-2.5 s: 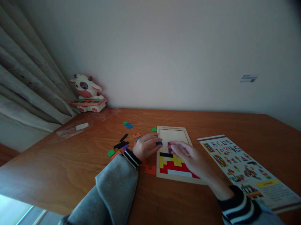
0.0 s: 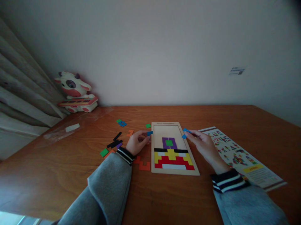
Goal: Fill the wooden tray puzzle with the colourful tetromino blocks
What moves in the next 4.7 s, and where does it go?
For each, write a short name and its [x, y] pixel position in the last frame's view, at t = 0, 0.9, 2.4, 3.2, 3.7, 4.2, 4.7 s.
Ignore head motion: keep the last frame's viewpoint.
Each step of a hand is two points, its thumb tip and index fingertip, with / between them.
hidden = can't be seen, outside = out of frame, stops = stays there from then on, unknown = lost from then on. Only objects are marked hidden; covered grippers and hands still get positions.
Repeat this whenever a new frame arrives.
blue puzzle block: [185, 133] [171, 143] [181, 135] [180, 142] [180, 142] [179, 143] [176, 145]
blue puzzle block: [149, 134] [160, 142] [157, 138] [158, 141] [161, 142] stops
left hand: [151, 138]/[150, 134] [162, 145]/[160, 140] [156, 140]/[153, 138] [158, 141]/[157, 141] [160, 148]/[162, 148] [161, 151]/[165, 147] [161, 151]/[165, 150]
right hand: [186, 133]/[184, 131] [174, 139]/[171, 137] [184, 134]/[184, 132] [182, 142]/[181, 143] [181, 143]/[181, 144] [180, 144]/[178, 143] [179, 146]/[176, 143]

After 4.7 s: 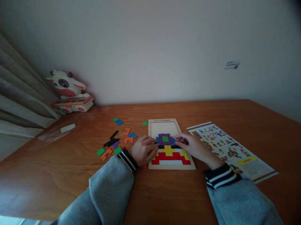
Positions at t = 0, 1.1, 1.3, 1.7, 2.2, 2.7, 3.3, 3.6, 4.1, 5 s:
left hand: [157, 148]/[161, 147] [154, 147]/[165, 137] [154, 147]/[164, 138] [137, 138]/[144, 132] [117, 137]/[123, 133] [134, 163]/[135, 148] [135, 163]/[140, 159] [113, 154]/[116, 147] [137, 144]/[138, 139] [115, 158]/[112, 140]
right hand: [176, 142]/[173, 139] [173, 142]/[165, 136] [173, 141]/[165, 136] [176, 137]/[172, 132] [179, 135]/[176, 131] stops

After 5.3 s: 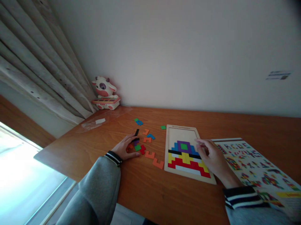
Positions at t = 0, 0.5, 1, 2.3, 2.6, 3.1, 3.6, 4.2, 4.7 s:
blue puzzle block: [151, 136] [151, 136] [151, 136] [151, 139] [154, 138] [176, 142] [175, 139] [171, 138] [169, 138]
left hand: [138, 155]/[138, 137] [138, 152]/[139, 141] [145, 142]/[145, 136] [154, 142]/[154, 137] [157, 142]/[157, 136] [173, 140]/[170, 140] [174, 146]/[174, 141] [170, 142]/[171, 136] [168, 140]/[169, 136]
right hand: [198, 145]/[195, 140] [197, 145]/[195, 141] [197, 145]/[194, 141] [202, 145]/[201, 143] [202, 144]/[201, 142] [176, 145]/[173, 139] [175, 139]/[175, 135] [177, 141]/[176, 138] [178, 145]/[175, 142]

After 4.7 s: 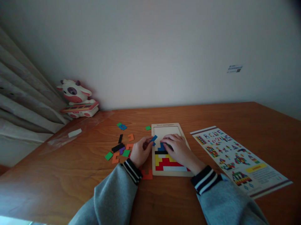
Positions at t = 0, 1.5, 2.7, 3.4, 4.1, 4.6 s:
blue puzzle block: [161, 148] [159, 134] [159, 135] [161, 138] [161, 149] [161, 149]
blue puzzle block: [154, 139] [151, 135] [153, 136] [155, 137] [154, 148] hidden
left hand: [153, 142]/[154, 137] [151, 138]/[151, 136] [151, 139]/[152, 138] [152, 140]/[154, 139] [155, 147]/[156, 146] [156, 150]/[158, 150]
right hand: [164, 145]/[160, 143] [159, 131]/[162, 129] [159, 138]/[163, 139] [161, 140]/[159, 136] [168, 139]/[166, 138] [180, 146]/[177, 140]

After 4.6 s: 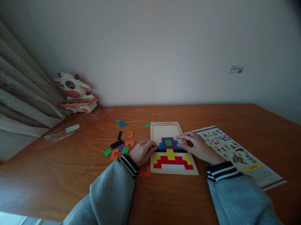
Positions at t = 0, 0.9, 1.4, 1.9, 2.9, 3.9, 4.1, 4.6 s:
blue puzzle block: [176, 144] [182, 132] [187, 132] [189, 130] [181, 146] stops
blue puzzle block: hidden hidden hidden [157, 144] [156, 145] [154, 139] [153, 138] [156, 137]
left hand: [156, 148]/[158, 147] [156, 148]/[158, 148] [156, 148]/[158, 147] [153, 144]/[155, 143] [155, 146]/[156, 145] [151, 139]/[152, 139] [150, 139]/[151, 137] [154, 134]/[154, 133]
right hand: [179, 144]/[176, 139] [183, 131]/[180, 131] [186, 130]/[185, 130] [184, 131]/[180, 131] [178, 143]/[181, 145] [177, 140]/[174, 137] stops

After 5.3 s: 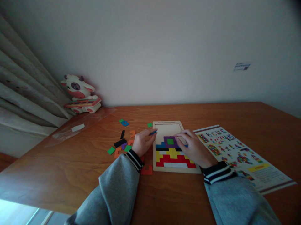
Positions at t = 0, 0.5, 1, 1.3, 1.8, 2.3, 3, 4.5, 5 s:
blue puzzle block: [153, 133] [155, 133] [160, 137] stops
left hand: [155, 134]/[157, 130] [154, 132]/[158, 128] [160, 135]/[159, 134] [159, 134]/[160, 134] [157, 137]/[164, 131] [158, 137]/[164, 134] [133, 128]/[133, 124] [130, 129]/[131, 126] [131, 129]/[131, 127]

